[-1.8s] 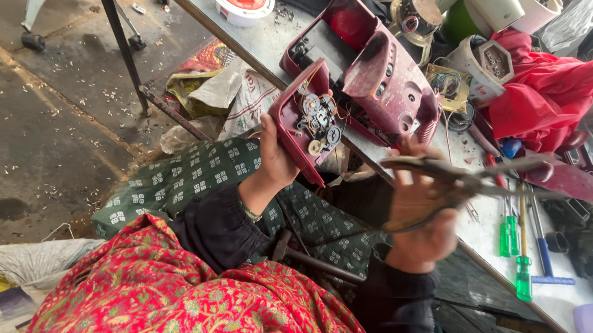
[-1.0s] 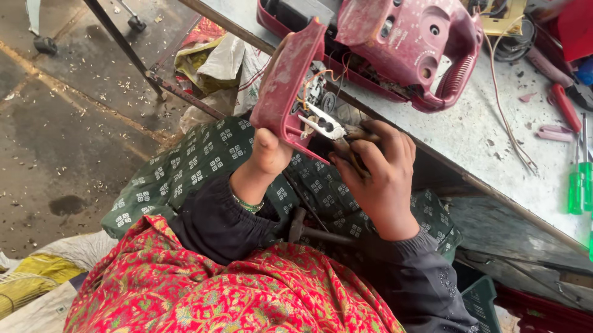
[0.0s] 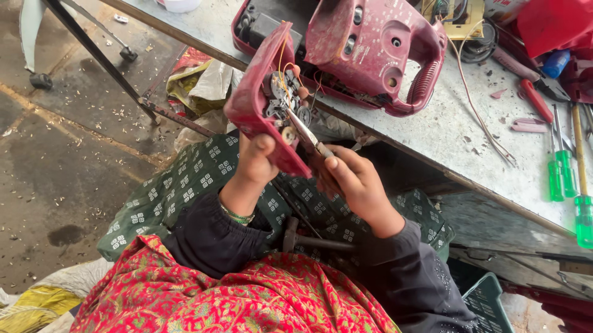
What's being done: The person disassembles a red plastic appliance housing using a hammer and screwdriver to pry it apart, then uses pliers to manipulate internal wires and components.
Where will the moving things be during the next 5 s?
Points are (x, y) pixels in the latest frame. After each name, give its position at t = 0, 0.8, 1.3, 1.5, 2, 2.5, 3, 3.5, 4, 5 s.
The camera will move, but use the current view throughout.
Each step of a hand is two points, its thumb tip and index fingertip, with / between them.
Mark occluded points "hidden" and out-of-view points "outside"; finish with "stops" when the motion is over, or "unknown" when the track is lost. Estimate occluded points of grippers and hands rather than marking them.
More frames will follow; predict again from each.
red plastic cover with gear mechanism: (269, 100) (255, 90) (255, 94) (263, 100) (267, 105) (252, 88) (241, 90) (243, 92) (253, 101) (251, 97)
long-nose pliers: (317, 145) (333, 136) (329, 142) (318, 145) (310, 136) (348, 124) (307, 161) (390, 138) (308, 122) (532, 97)
left hand: (273, 145)/(286, 80) (229, 118)/(258, 60) (223, 112)/(259, 56) (239, 131)/(262, 64) (249, 135)/(274, 107) (206, 104)/(250, 57) (195, 102)/(242, 59) (203, 110)/(241, 59) (229, 130)/(263, 71) (210, 115)/(252, 70)
right hand: (327, 157)/(312, 152) (339, 161)/(347, 138) (341, 174)/(329, 141) (331, 173)/(319, 144) (322, 159)/(304, 131) (354, 149)/(340, 121) (326, 194)/(312, 165) (374, 168)/(400, 132) (296, 127)/(311, 109) (492, 104)/(519, 102)

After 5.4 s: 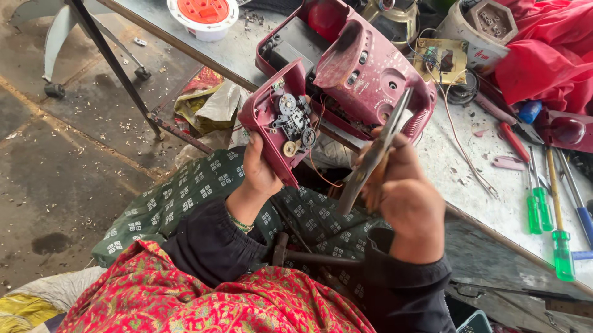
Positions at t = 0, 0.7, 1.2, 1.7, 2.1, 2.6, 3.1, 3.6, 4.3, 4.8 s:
red plastic cover with gear mechanism: (278, 120) (288, 124) (288, 127) (284, 126) (281, 123) (281, 124) (289, 124) (278, 115) (277, 120) (282, 121)
long-nose pliers: (378, 150) (311, 154) (308, 159) (309, 157) (313, 143) (320, 144) (310, 152) (331, 143) (306, 154) (308, 154)
left hand: (252, 134)/(287, 99) (277, 153)/(295, 118) (277, 159)/(289, 121) (274, 157)/(289, 134) (264, 149)/(284, 123) (269, 149)/(290, 118) (278, 160)/(285, 126) (243, 130)/(281, 99) (258, 143)/(280, 125) (272, 151)/(286, 124)
right hand: (391, 177)/(381, 125) (322, 173)/(322, 149) (321, 174)/(314, 140) (302, 186)/(318, 141) (314, 171)/(312, 146) (315, 171)/(326, 134) (300, 184)/(314, 137) (322, 164)/(312, 146) (315, 178)/(307, 143) (313, 172)/(304, 146)

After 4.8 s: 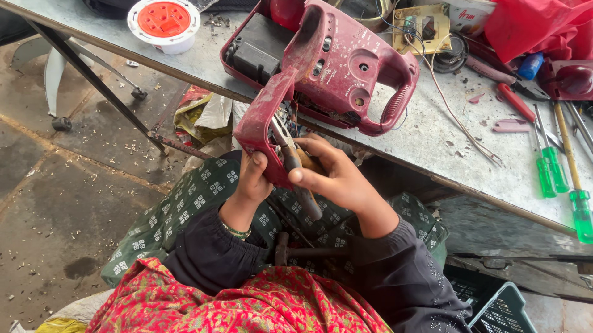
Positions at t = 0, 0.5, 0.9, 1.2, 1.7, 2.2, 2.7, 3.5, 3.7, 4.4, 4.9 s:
red plastic cover with gear mechanism: (263, 125) (263, 127) (263, 126) (262, 126) (262, 123) (236, 110) (250, 114) (236, 111) (241, 113) stops
long-nose pliers: (292, 155) (289, 149) (298, 142) (295, 144) (292, 141) (291, 173) (303, 150) (322, 148) (323, 145) (300, 142) (300, 138)
left hand: (255, 157)/(270, 127) (254, 158)/(272, 126) (248, 157)/(264, 120) (247, 154)/(260, 119) (239, 147)/(262, 112) (198, 127)/(238, 92) (207, 129)/(249, 93) (193, 130)/(242, 96) (197, 132)/(249, 97) (198, 136)/(233, 94) (210, 119)/(239, 118)
right hand: (298, 173)/(288, 148) (294, 175)/(293, 142) (297, 158)/(292, 141) (296, 159)/(289, 144) (299, 156)/(293, 139) (310, 179)/(302, 148) (326, 164)/(323, 144) (338, 166)/(331, 146) (342, 161)/(334, 143) (294, 168)/(307, 138) (304, 153)/(311, 130)

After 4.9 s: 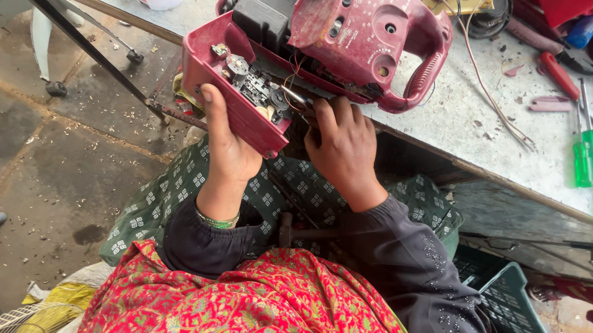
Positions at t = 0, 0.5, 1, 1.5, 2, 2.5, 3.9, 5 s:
red plastic cover with gear mechanism: (235, 83) (234, 80) (229, 87) (226, 90) (216, 86) (251, 87) (200, 78) (256, 96)
long-nose pliers: (308, 109) (312, 105) (317, 108) (321, 106) (320, 106) (325, 105) (336, 137) (334, 131)
left hand: (203, 88)/(237, 86) (179, 81)/(244, 48) (191, 102)/(236, 64) (206, 128)/(236, 80) (190, 112)/(213, 72) (214, 94)/(251, 43) (142, 94)/(211, 33) (222, 139)/(254, 89)
right hand: (312, 126)/(319, 100) (322, 133)/(322, 93) (320, 129)/(328, 99) (325, 123)/(332, 89) (330, 125)/(332, 91) (334, 127)/(339, 93) (332, 154)/(337, 112) (336, 162)/(316, 120)

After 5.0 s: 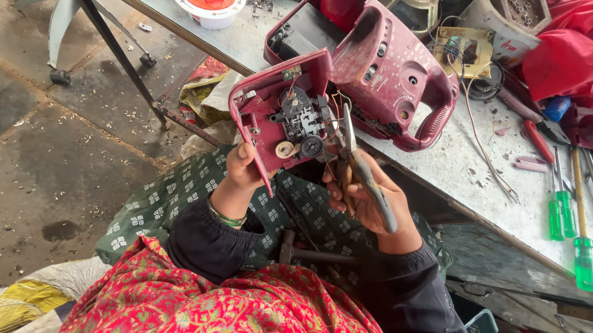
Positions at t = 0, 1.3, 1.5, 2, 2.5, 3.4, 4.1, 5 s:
red plastic cover with gear mechanism: (283, 116) (295, 120) (293, 121) (289, 120) (283, 116) (289, 120) (289, 118) (272, 116)
long-nose pliers: (352, 159) (357, 150) (356, 153) (359, 150) (353, 153) (340, 155) (343, 150) (338, 164)
left hand: (246, 149)/(280, 108) (254, 123)/(280, 84) (249, 120)/(277, 90) (288, 130)/(251, 86) (282, 130)/(241, 95) (289, 135)/(249, 97) (301, 146)/(253, 103) (250, 114)/(245, 86)
right hand: (353, 187)/(335, 147) (346, 177)/(350, 143) (353, 185)/(342, 154) (350, 180)/(346, 143) (342, 176)/(344, 146) (316, 182)/(352, 148) (337, 164)/(353, 138) (344, 176)/(325, 162)

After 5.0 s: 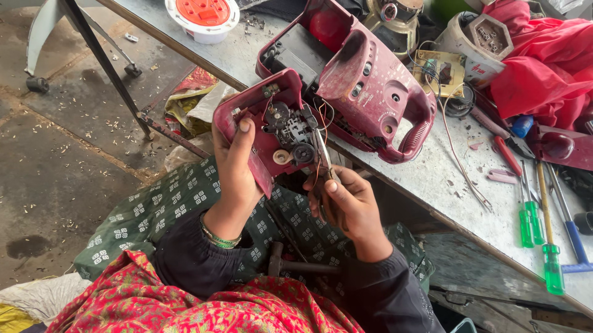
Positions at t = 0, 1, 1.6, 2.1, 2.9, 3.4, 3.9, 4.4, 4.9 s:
red plastic cover with gear mechanism: (267, 125) (269, 125) (259, 113) (253, 115) (257, 117) (269, 122) (263, 118) (246, 117) (244, 122)
long-nose pliers: (326, 172) (350, 164) (308, 181) (301, 172) (297, 160) (306, 159) (311, 150) (304, 157) (303, 166)
left hand: (246, 121)/(241, 95) (238, 111)/(268, 94) (243, 116)/(218, 87) (242, 114)/(218, 87) (263, 137)/(225, 104) (281, 149)/(238, 114) (278, 150)/(234, 111) (217, 117)/(208, 89) (208, 109)/(225, 92)
right hand: (332, 183)/(313, 170) (351, 177)/(353, 162) (327, 199)/(319, 166) (305, 189)/(312, 161) (303, 176)/(302, 145) (292, 186)/(325, 155) (313, 166)/(321, 142) (308, 172)/(300, 158) (305, 180)/(293, 165)

